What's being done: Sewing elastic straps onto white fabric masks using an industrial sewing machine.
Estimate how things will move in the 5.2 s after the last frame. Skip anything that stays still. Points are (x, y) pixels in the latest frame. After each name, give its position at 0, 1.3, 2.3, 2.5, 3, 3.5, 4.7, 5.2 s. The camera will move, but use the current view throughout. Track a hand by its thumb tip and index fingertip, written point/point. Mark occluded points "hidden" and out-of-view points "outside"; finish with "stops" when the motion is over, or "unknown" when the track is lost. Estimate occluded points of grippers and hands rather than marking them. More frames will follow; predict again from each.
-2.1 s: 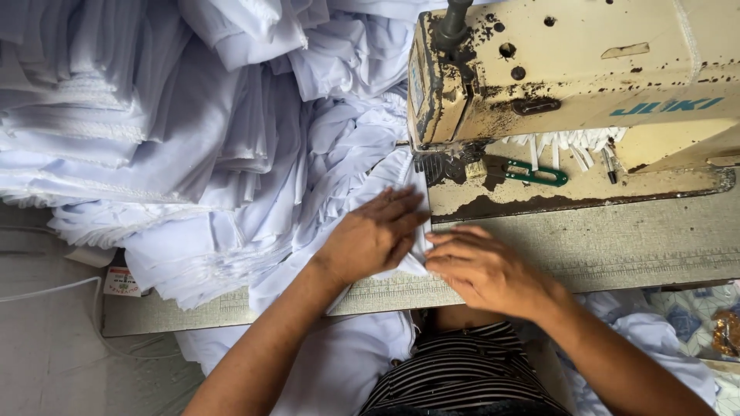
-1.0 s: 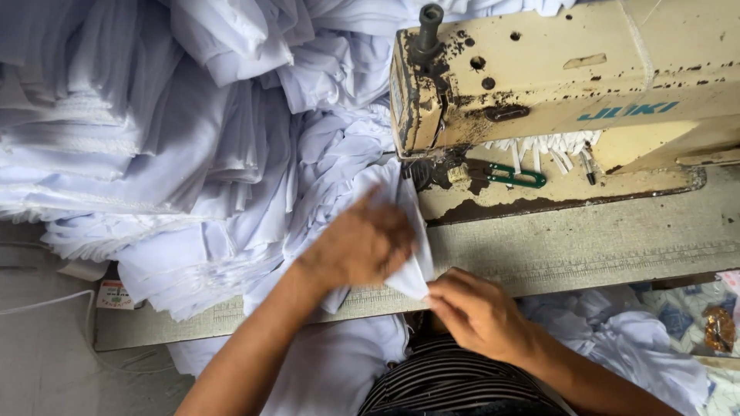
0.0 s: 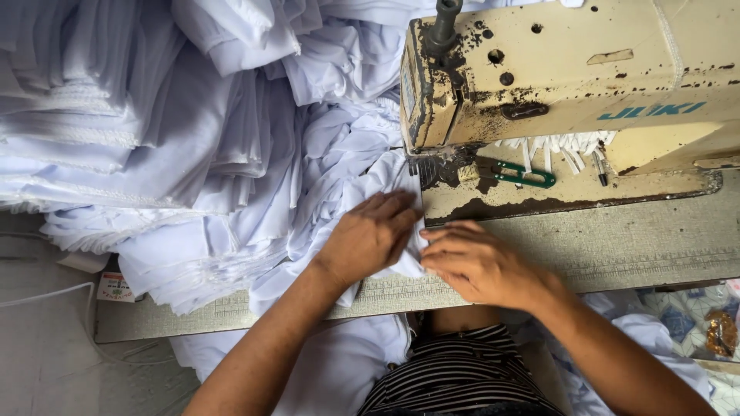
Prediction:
white fabric piece: (376, 220) (376, 211) (376, 206) (371, 188) (336, 228) stops
white fabric piece: hidden hidden hidden hidden hidden (385, 346) (365, 409) outside
left hand: (416, 230)/(421, 217) (402, 223)/(413, 204) (412, 223)/(424, 213) (401, 196)/(407, 185) (364, 357)/(372, 351) (390, 359)/(386, 344) (256, 407)/(258, 388) outside
right hand: (435, 272)/(422, 266) (435, 254)/(420, 250) (431, 260)/(418, 256) (420, 224)/(406, 222) (431, 376)/(419, 365) (398, 382)/(390, 330) (469, 402)/(449, 385) outside/(334, 384)

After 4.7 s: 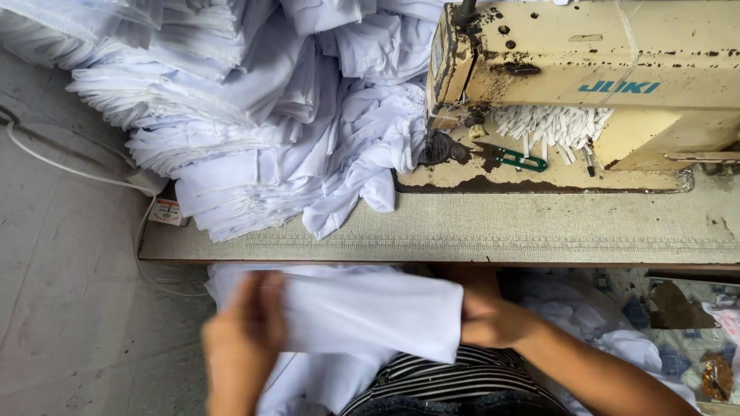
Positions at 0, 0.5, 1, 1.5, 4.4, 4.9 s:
white fabric piece: (370, 312) (432, 318) (399, 272) (451, 224) (434, 220) (434, 220)
left hand: (281, 293)/(282, 282) (532, 385)/(562, 348) (375, 276)/(375, 230) (429, 178)/(418, 192) unknown
right hand: (460, 323)/(443, 311) (347, 317)/(344, 296) (469, 322)/(456, 290) (456, 178)/(458, 182) (565, 159)/(575, 154) (463, 213)/(464, 201)

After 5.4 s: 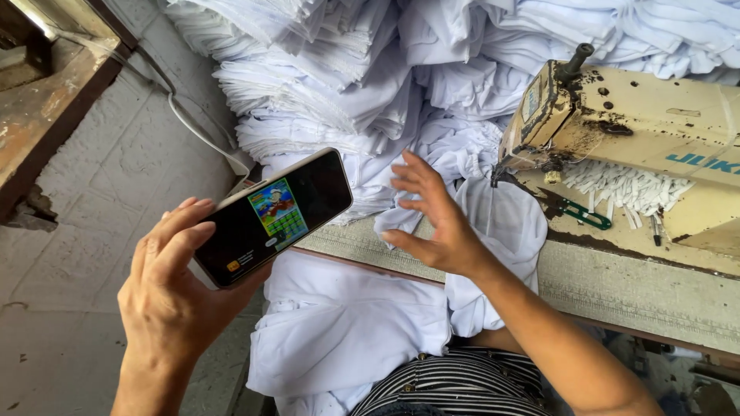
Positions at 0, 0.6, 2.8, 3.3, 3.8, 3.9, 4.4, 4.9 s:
white elastic strap: hidden hidden hidden hidden hidden (603, 194) (568, 278) (467, 232)
left hand: (266, 250)/(201, 232) (278, 251)/(214, 222) unknown
right hand: (385, 237)/(408, 155) (343, 231)/(359, 148) (573, 231)/(568, 215) (601, 213)/(593, 199) (600, 203)/(601, 197) (608, 208)/(610, 201) (583, 281)/(590, 274) (567, 249)/(566, 239)

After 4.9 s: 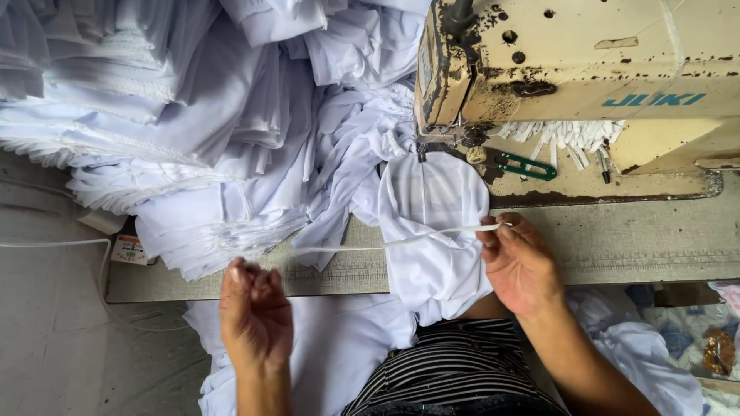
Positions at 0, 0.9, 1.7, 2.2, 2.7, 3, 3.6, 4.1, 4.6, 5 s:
white fabric piece: (435, 235) (435, 235) (435, 235) (435, 235) (432, 232) (434, 235) (442, 240) (436, 240) (397, 235) (395, 237)
white elastic strap: (387, 245) (415, 288) (430, 211) (427, 196) (420, 178) (420, 180) hidden hidden hidden hidden
green thread snips: (520, 165) (520, 165) (520, 165) (520, 165) (520, 165) (520, 165) (520, 165) (520, 165) (497, 148) (455, 150)
left hand: (243, 276)/(242, 271) (413, 271)/(419, 241) (414, 178)/(414, 174) (412, 177)/(409, 166) (400, 162)/(409, 162) (403, 158)/(410, 161) (457, 189)/(428, 146) (445, 189)/(437, 152) (412, 175)/(418, 167) (414, 175)/(430, 170)
right hand: (505, 234)/(501, 223) (416, 270)/(418, 260) (430, 179)/(428, 179) (432, 176)/(425, 167) (444, 162)/(424, 162) (441, 159)/(426, 160) unknown

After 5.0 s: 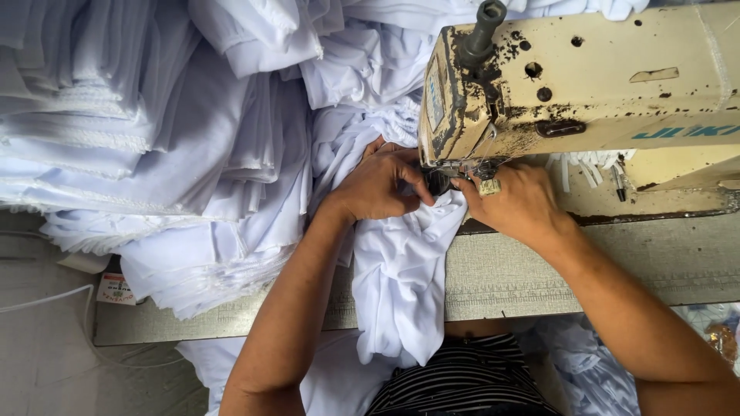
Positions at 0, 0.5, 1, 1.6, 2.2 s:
white fabric piece: (401, 268) (406, 261) (381, 277) (385, 262) (382, 248)
green thread snips: (462, 173) (529, 178) stops
left hand: (420, 206)/(438, 201) (399, 333)/(388, 296) (423, 234)/(421, 218) (421, 339)/(453, 317) (415, 256)/(433, 235)
right hand: (467, 182)/(496, 191) (459, 235)/(457, 224) (417, 327)/(421, 315) (453, 315)/(443, 277) (435, 306)/(423, 297)

